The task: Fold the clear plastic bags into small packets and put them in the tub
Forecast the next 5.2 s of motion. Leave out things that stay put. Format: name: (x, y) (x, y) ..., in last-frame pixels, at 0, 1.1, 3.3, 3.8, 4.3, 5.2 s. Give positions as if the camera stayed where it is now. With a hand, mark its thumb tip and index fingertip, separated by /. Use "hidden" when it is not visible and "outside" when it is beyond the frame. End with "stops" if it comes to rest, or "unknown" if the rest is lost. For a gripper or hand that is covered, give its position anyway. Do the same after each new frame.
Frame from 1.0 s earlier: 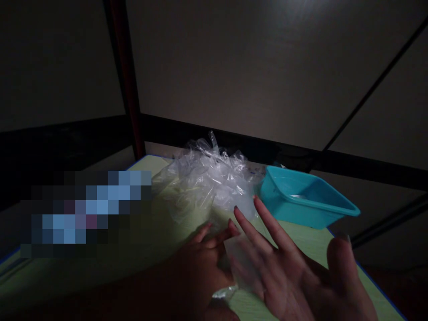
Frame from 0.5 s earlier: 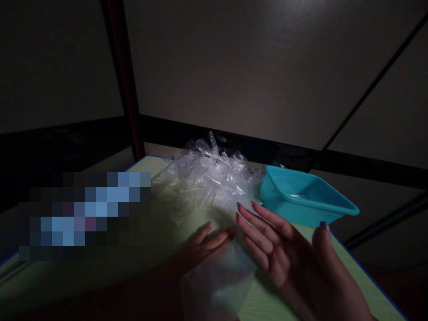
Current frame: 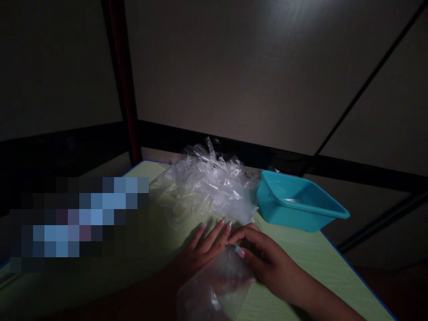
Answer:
clear plastic bag: (215, 285) (222, 283) (237, 262) (254, 261) (241, 273) (256, 267)
turquoise plastic tub: (300, 202) (300, 202) (300, 202) (300, 202) (300, 202) (291, 193)
right hand: (238, 248)/(230, 246) (236, 259)/(241, 264) (264, 226)/(248, 209) (310, 209)/(306, 188) (255, 265)/(238, 235) (280, 208)/(281, 191)

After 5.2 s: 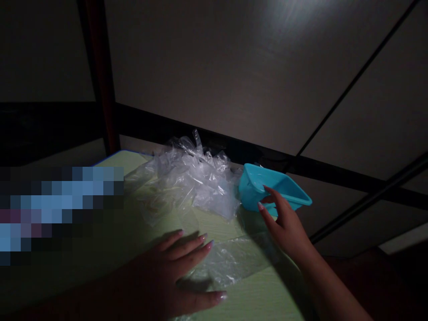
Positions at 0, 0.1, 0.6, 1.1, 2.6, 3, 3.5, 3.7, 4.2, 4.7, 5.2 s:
left hand: (195, 306)/(225, 298) (195, 303)/(224, 294) (200, 305)/(228, 287) outside/(210, 299) outside/(226, 280) outside/(228, 288) outside/(224, 290) outside/(223, 291) outside/(224, 291) outside/(224, 290) outside/(223, 290)
right hand: (261, 203)/(263, 188) (261, 203)/(264, 188) (257, 211)/(256, 196) (256, 228)/(259, 228) (250, 243)/(249, 230) (250, 247)/(252, 229) (255, 245)/(258, 243) (257, 243)/(259, 243) (253, 241)/(261, 243) (254, 231)/(263, 235) (255, 228)/(263, 232)

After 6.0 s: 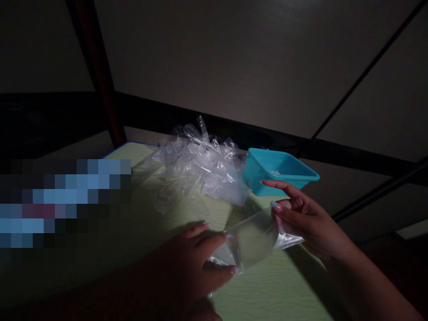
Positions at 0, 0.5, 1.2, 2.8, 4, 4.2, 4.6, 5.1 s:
clear plastic bag: (253, 239) (251, 239) (242, 243) (209, 270) (217, 270) (212, 275) stops
left hand: outside/(239, 273) (216, 319)/(241, 273) outside/(244, 277) (231, 262)/(237, 231) (219, 274)/(206, 273) (204, 225)/(196, 244) (203, 246)/(210, 234) (198, 241)/(209, 213)
right hand: (273, 204)/(263, 184) (271, 204)/(263, 183) (259, 211)/(250, 188) (231, 249)/(230, 240) (228, 246)/(236, 254) (229, 246)/(236, 255) (228, 242)/(228, 240) (229, 242)/(228, 221)

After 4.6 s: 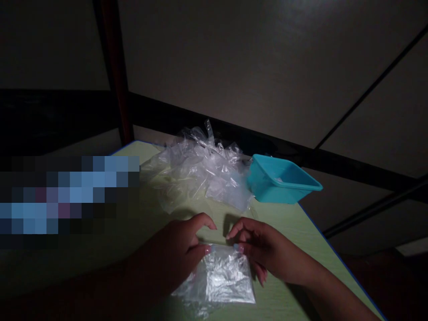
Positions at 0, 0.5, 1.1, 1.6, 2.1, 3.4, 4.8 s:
clear plastic bag: (218, 276) (217, 276) (210, 278) (216, 273) (213, 276) (221, 275) (229, 277)
left hand: (209, 248)/(215, 237) (203, 244)/(214, 216) (201, 234)/(203, 202) (213, 295)/(209, 265) (214, 310)/(202, 249) (213, 262)/(209, 256) outside/(239, 269)
right hand: (233, 246)/(232, 244) (235, 246)/(233, 225) (228, 320)/(218, 240) (228, 288)/(223, 232) (226, 297)/(220, 233) (245, 312)/(227, 233) unknown

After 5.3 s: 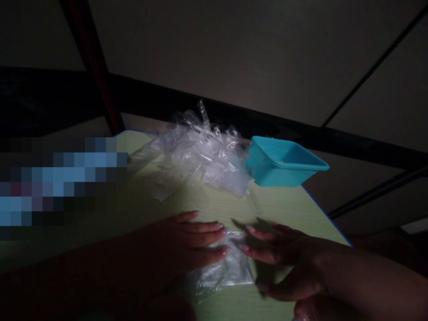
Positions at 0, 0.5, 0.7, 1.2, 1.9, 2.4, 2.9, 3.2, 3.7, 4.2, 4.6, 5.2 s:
clear plastic bag: (224, 263) (221, 264) (216, 261) (225, 228) (233, 247) (233, 243) (231, 244) (229, 241) (233, 240) (233, 251) stops
right hand: outside/(262, 301) (277, 311)/(236, 278) (270, 296)/(240, 278) (272, 221)/(255, 216) (244, 226)/(248, 223) (250, 223)/(250, 214) (259, 259)/(261, 265) (255, 226)/(254, 230) (251, 216)/(253, 218) (235, 218)/(237, 212) (229, 224)/(229, 222) (230, 222)/(226, 220)

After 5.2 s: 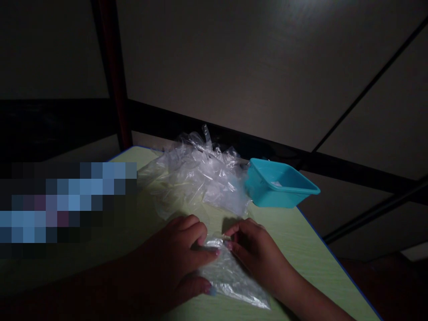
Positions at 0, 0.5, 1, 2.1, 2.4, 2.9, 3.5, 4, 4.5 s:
left hand: (206, 282)/(215, 261) (198, 280)/(196, 254) (199, 272)/(200, 249) (201, 287)/(203, 264) (202, 284)/(209, 263) (203, 281)/(202, 271) (206, 288)/(217, 264) (199, 239)/(203, 239) (203, 241)/(202, 244)
right hand: (230, 244)/(226, 241) (227, 247)/(230, 247) (232, 241)/(231, 244) (231, 249)/(223, 252) (230, 247)/(228, 252) (226, 267)/(218, 268) (229, 259)/(226, 267) (227, 252)/(223, 250) (226, 252)/(227, 240)

